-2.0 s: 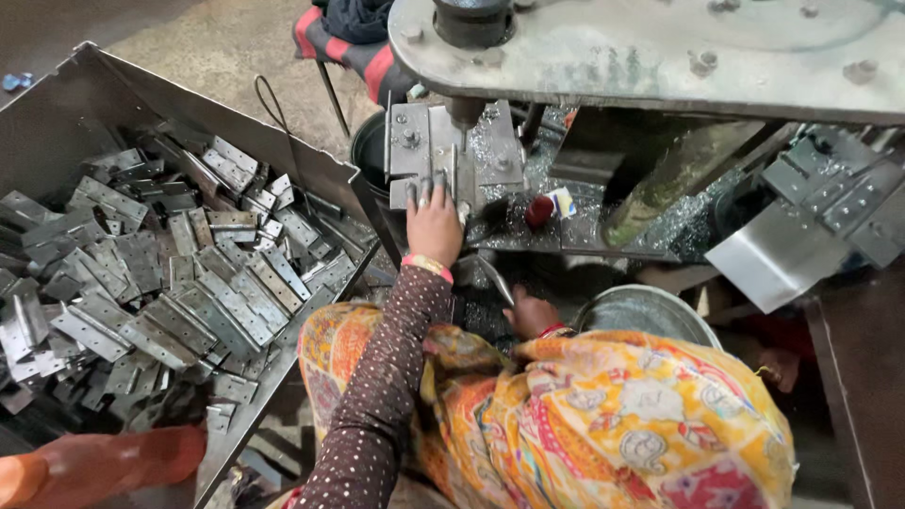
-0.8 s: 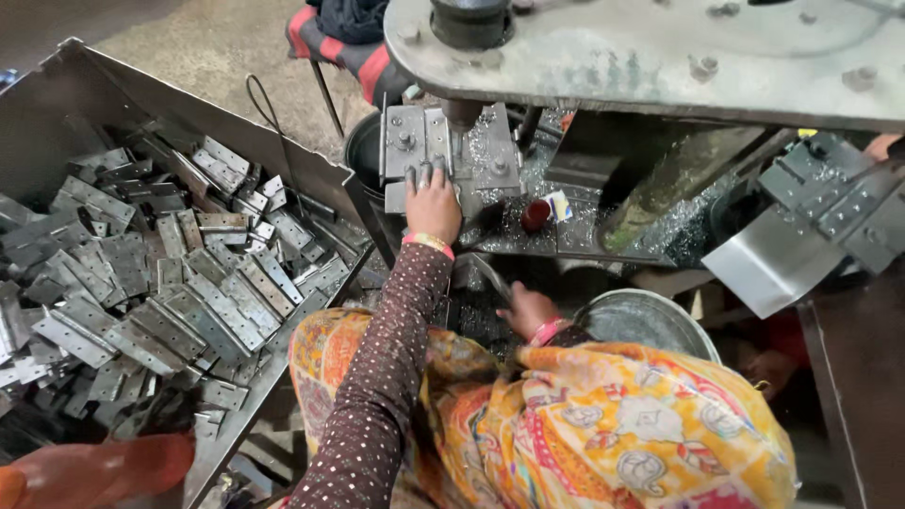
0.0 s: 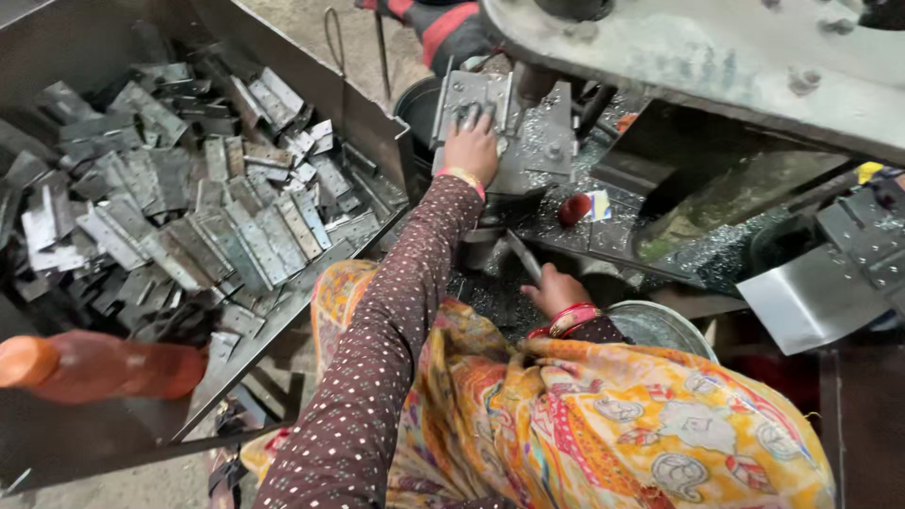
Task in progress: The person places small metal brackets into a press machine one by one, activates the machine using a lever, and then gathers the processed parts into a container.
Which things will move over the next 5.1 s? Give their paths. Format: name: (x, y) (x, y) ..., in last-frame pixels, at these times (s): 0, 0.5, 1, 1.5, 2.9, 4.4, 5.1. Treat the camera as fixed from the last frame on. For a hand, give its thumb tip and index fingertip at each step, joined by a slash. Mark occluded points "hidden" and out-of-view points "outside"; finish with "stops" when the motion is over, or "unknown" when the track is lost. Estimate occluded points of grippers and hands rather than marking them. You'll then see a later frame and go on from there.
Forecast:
metal press lever handle: (523, 257) (523, 251) (526, 264) (527, 253) (517, 257) (512, 275) (513, 265)
steel hinge bracket: (499, 107) (504, 84) (505, 88) (500, 103) (500, 103) hidden hidden
steel hinge bracket: hidden hidden hidden hidden (487, 178) (492, 140) (497, 113)
left hand: (493, 144)/(491, 138) (501, 127)/(496, 123) (507, 141)/(504, 139) (266, 228)/(241, 215) (466, 189)/(452, 168) (495, 173)/(484, 157) (493, 166)/(490, 152)
right hand: (524, 289)/(547, 280) (524, 283)/(545, 279) (524, 286)/(544, 278) (526, 281)/(552, 275) (513, 285)/(535, 280) (514, 304)/(532, 298) (512, 300)/(531, 293)

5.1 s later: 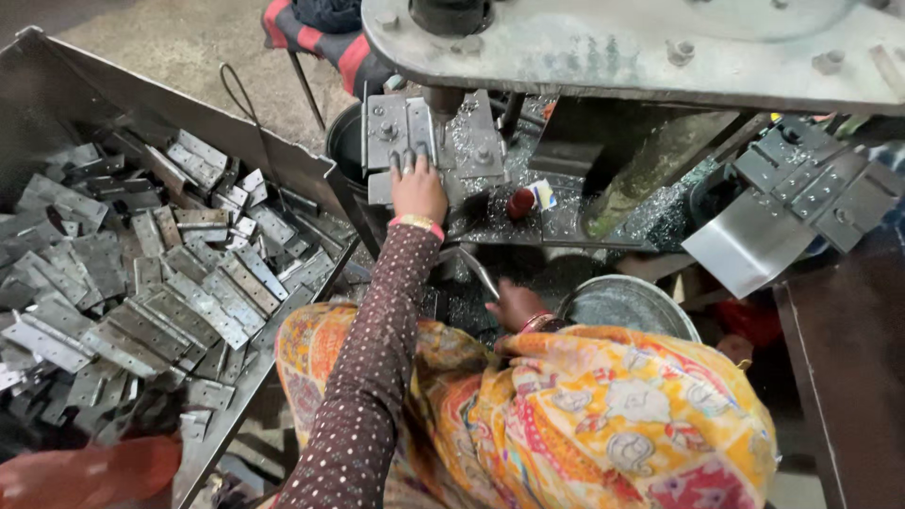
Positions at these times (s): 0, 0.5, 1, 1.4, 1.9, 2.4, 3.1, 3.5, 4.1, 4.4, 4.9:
metal press lever handle: (479, 273) (475, 283) (466, 260) (465, 224) hidden hidden (477, 253) (483, 269) (486, 270) (485, 245) (490, 252)
steel hinge bracket: (426, 134) (416, 140) (438, 200) hidden hidden hidden (442, 168) (434, 153) (435, 138) (437, 127) (442, 119)
left hand: (434, 184)/(429, 172) (418, 166)/(412, 161) (416, 227)/(415, 210) (424, 173)/(410, 156) unknown
right hand: (486, 306)/(503, 295) (483, 314)/(500, 301) (467, 281)/(484, 264) (493, 261)/(510, 246) (619, 286)/(640, 283) (637, 304)/(656, 304) (473, 280)/(494, 273) (493, 292)/(509, 286) (494, 291)/(510, 284) (486, 275)/(508, 263) (491, 282)/(513, 270)

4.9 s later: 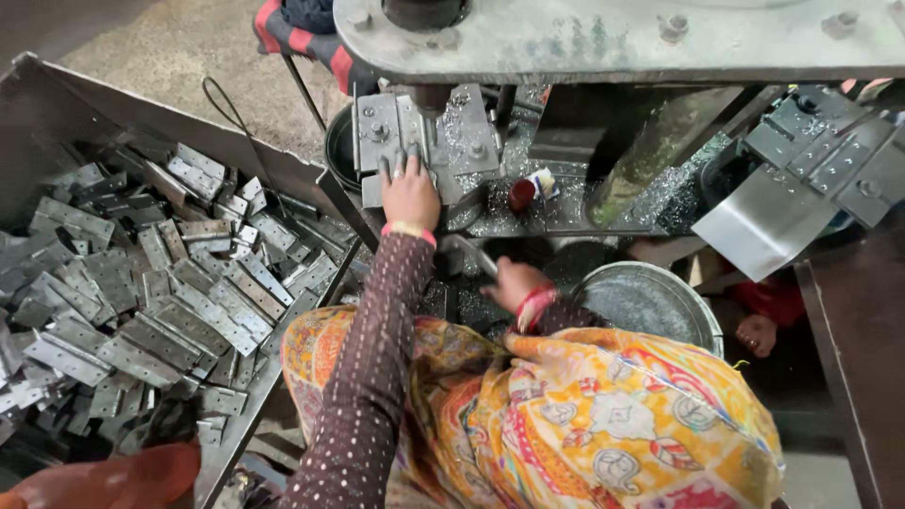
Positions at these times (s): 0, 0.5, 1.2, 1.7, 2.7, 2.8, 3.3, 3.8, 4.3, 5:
metal press lever handle: (482, 260) (486, 264) (495, 251) (521, 259) (521, 254) (529, 256) (486, 247) (486, 252) (476, 241) (478, 260)
steel hinge bracket: (421, 134) (406, 115) (416, 118) stops
steel hinge bracket: hidden hidden hidden hidden (259, 318) (261, 319) (223, 311) (424, 166) (423, 161) (422, 157)
left hand: (425, 176)/(418, 156) (417, 180)/(413, 173) (270, 324)/(228, 308) (252, 312)/(247, 289) (250, 326)/(247, 303) (255, 334)/(252, 314) (213, 324)/(195, 332) (440, 206)/(441, 189) (429, 198)/(420, 181) (430, 200)/(422, 183)
right hand: (485, 290)/(507, 276) (493, 288)/(512, 279) (500, 274)/(525, 262) (501, 283)/(518, 269) (507, 274)/(522, 266) (509, 271)/(527, 261) (491, 270)/(512, 259) (492, 280)/(513, 270) (484, 275)/(503, 254) (493, 292)/(509, 277)

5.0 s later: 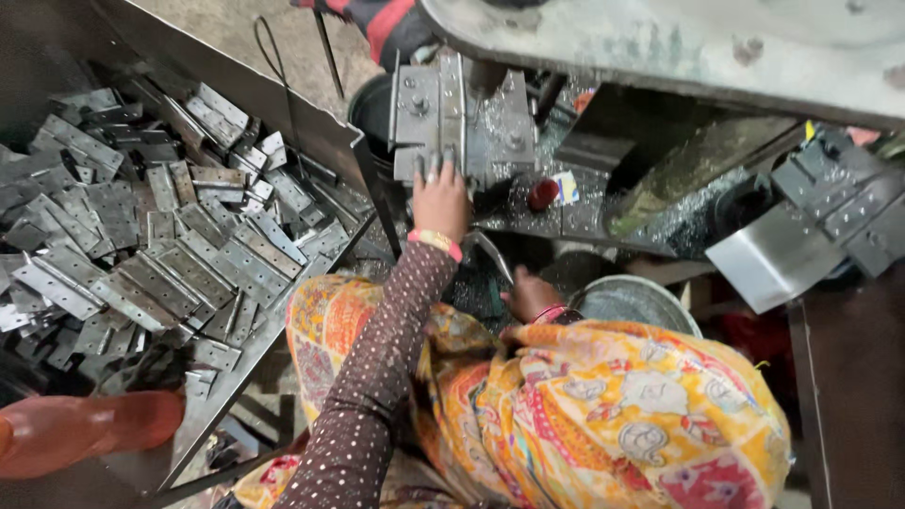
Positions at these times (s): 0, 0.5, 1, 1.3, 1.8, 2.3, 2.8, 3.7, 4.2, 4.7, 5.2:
steel hinge bracket: (458, 144) (456, 126) (456, 107) (452, 105) (451, 102) (483, 195) (443, 151) (458, 139) (455, 125) (454, 107) (446, 88)
left hand: (460, 189)/(454, 171) (460, 167)/(450, 152) (458, 151)/(456, 143) (451, 146)/(450, 140) (450, 147)/(449, 138) (458, 198)/(459, 187) (439, 184)/(432, 160) (457, 172)/(449, 155) (457, 170)/(450, 152) (460, 162)/(453, 146) (460, 142)/(457, 138)
right hand: (504, 290)/(522, 277) (503, 288)/(522, 277) (503, 288)/(523, 280) (499, 274)/(522, 261) (500, 270)/(523, 254) (499, 249)/(527, 217) (496, 260)/(519, 228) (500, 272)/(521, 256) (501, 283)/(521, 266) (499, 289)/(519, 275) (501, 278)/(522, 267)

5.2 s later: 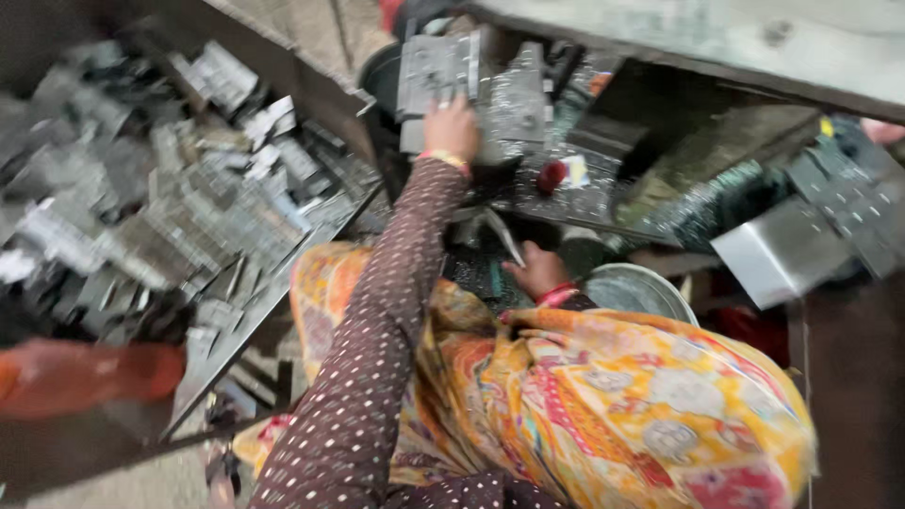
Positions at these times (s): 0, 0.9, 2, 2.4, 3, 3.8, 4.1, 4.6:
rust-tinged steel hinge bracket: hidden hidden (352, 159) (476, 151) (478, 143) (478, 132) (476, 108) (475, 85)
left hand: (474, 128)/(472, 124) (377, 151)/(364, 134) (318, 169)/(292, 148) (471, 196)/(458, 162) (480, 185)/(470, 159) (478, 167)/(470, 153) (480, 143)/(474, 137) (479, 134)/(474, 127)

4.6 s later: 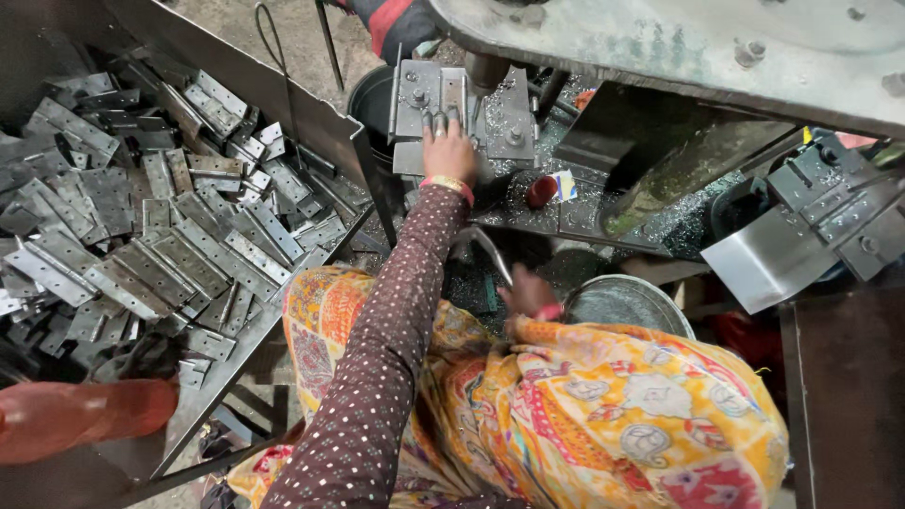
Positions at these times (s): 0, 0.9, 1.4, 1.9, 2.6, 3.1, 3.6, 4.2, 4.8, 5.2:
metal press lever handle: (493, 256) (493, 244) (495, 251) (496, 248) (495, 244) (498, 253) (498, 263) (502, 254) (509, 255) (514, 247)
rust-tinged steel hinge bracket: (460, 103) (459, 104) (461, 101) (474, 187) (463, 160) (468, 142) (468, 132) (468, 98) (466, 89) (460, 101)
left hand: (465, 150)/(461, 143) (458, 141)/(455, 139) (460, 141)/(456, 136) (466, 198)/(465, 187) (458, 193)/(447, 162) (465, 180)/(459, 161) (467, 165)/(461, 147) (470, 155)/(469, 146) (472, 146)/(470, 144) (291, 222)/(283, 203)
right hand: (498, 287)/(518, 278) (495, 280)/(517, 267) (496, 283)/(519, 272) (497, 279)/(520, 270) (495, 276)/(521, 261) (502, 289)/(522, 280) (503, 294)/(521, 283) (504, 286)/(525, 276) (512, 284)/(532, 277) (516, 277)/(542, 265)

